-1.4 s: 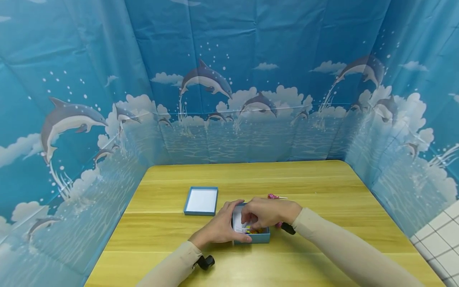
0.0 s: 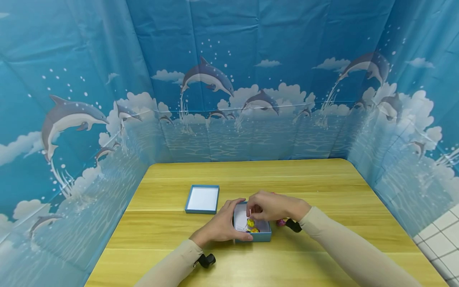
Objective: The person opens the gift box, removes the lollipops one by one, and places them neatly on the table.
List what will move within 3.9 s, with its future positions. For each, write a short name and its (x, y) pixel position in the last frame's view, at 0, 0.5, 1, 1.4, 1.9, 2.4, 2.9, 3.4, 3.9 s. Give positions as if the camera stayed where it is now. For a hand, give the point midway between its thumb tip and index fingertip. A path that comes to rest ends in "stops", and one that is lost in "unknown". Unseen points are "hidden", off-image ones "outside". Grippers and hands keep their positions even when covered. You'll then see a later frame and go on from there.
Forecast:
yellow lollipop: (250, 223) (251, 213) (258, 204) (267, 198) (278, 193) (287, 192) (293, 193) stops
right hand: (257, 218) (260, 209) (268, 200) (277, 195) (289, 192) (298, 191) (304, 191) (306, 193) (308, 195)

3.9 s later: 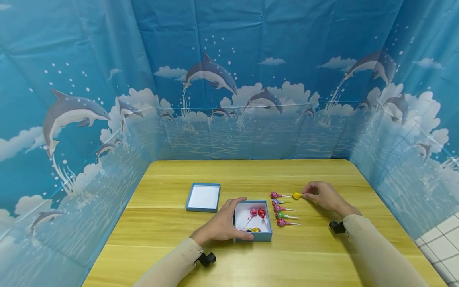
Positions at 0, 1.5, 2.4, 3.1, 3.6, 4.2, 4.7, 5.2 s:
yellow and red lollipop: (255, 230) (255, 230) (255, 230) (253, 223) (252, 218) (253, 215) (253, 213) (254, 210)
right hand: (310, 195) (294, 199) (261, 223) (257, 229) (256, 223) (257, 221) (257, 217) (258, 214)

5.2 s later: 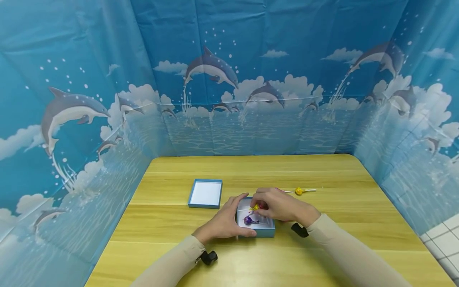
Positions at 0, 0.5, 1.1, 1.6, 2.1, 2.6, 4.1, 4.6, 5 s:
yellow and red lollipop: (256, 207) (261, 204) (269, 197) (278, 188) (287, 183) (297, 185) (302, 197) stops
right hand: (260, 211) (265, 208) (273, 201) (283, 190) (291, 185) (301, 187) (306, 198) stops

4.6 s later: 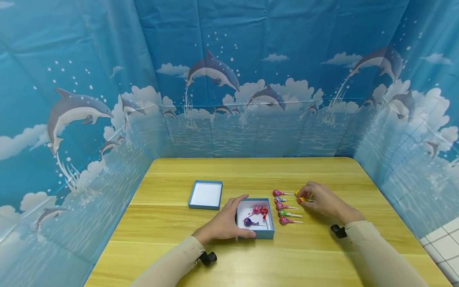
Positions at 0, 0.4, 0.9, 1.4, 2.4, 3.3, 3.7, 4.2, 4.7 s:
right hand: (306, 201) (306, 201) (307, 201) (305, 200) (283, 204) (261, 212) (256, 216) (253, 220) (253, 225)

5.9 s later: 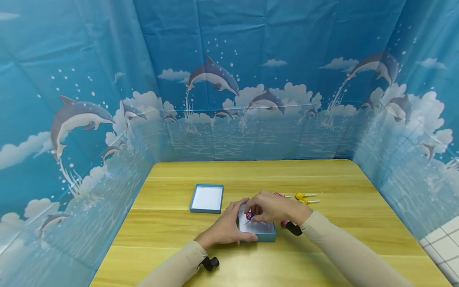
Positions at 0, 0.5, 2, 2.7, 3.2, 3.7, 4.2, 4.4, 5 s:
purple lollipop: (249, 215) (251, 209) (265, 198) (278, 198) (285, 198) (289, 198) (295, 200) (298, 200) (306, 203)
right hand: (254, 218) (256, 211) (270, 201) (281, 201) (288, 200) (292, 200) (299, 200) (302, 201) (311, 204)

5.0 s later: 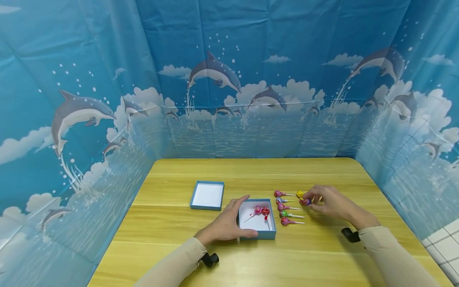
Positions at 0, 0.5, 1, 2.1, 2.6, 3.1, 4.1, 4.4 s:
right hand: (312, 203) (313, 207) (311, 209) (309, 208) (309, 207) (307, 204) (288, 205) (280, 205)

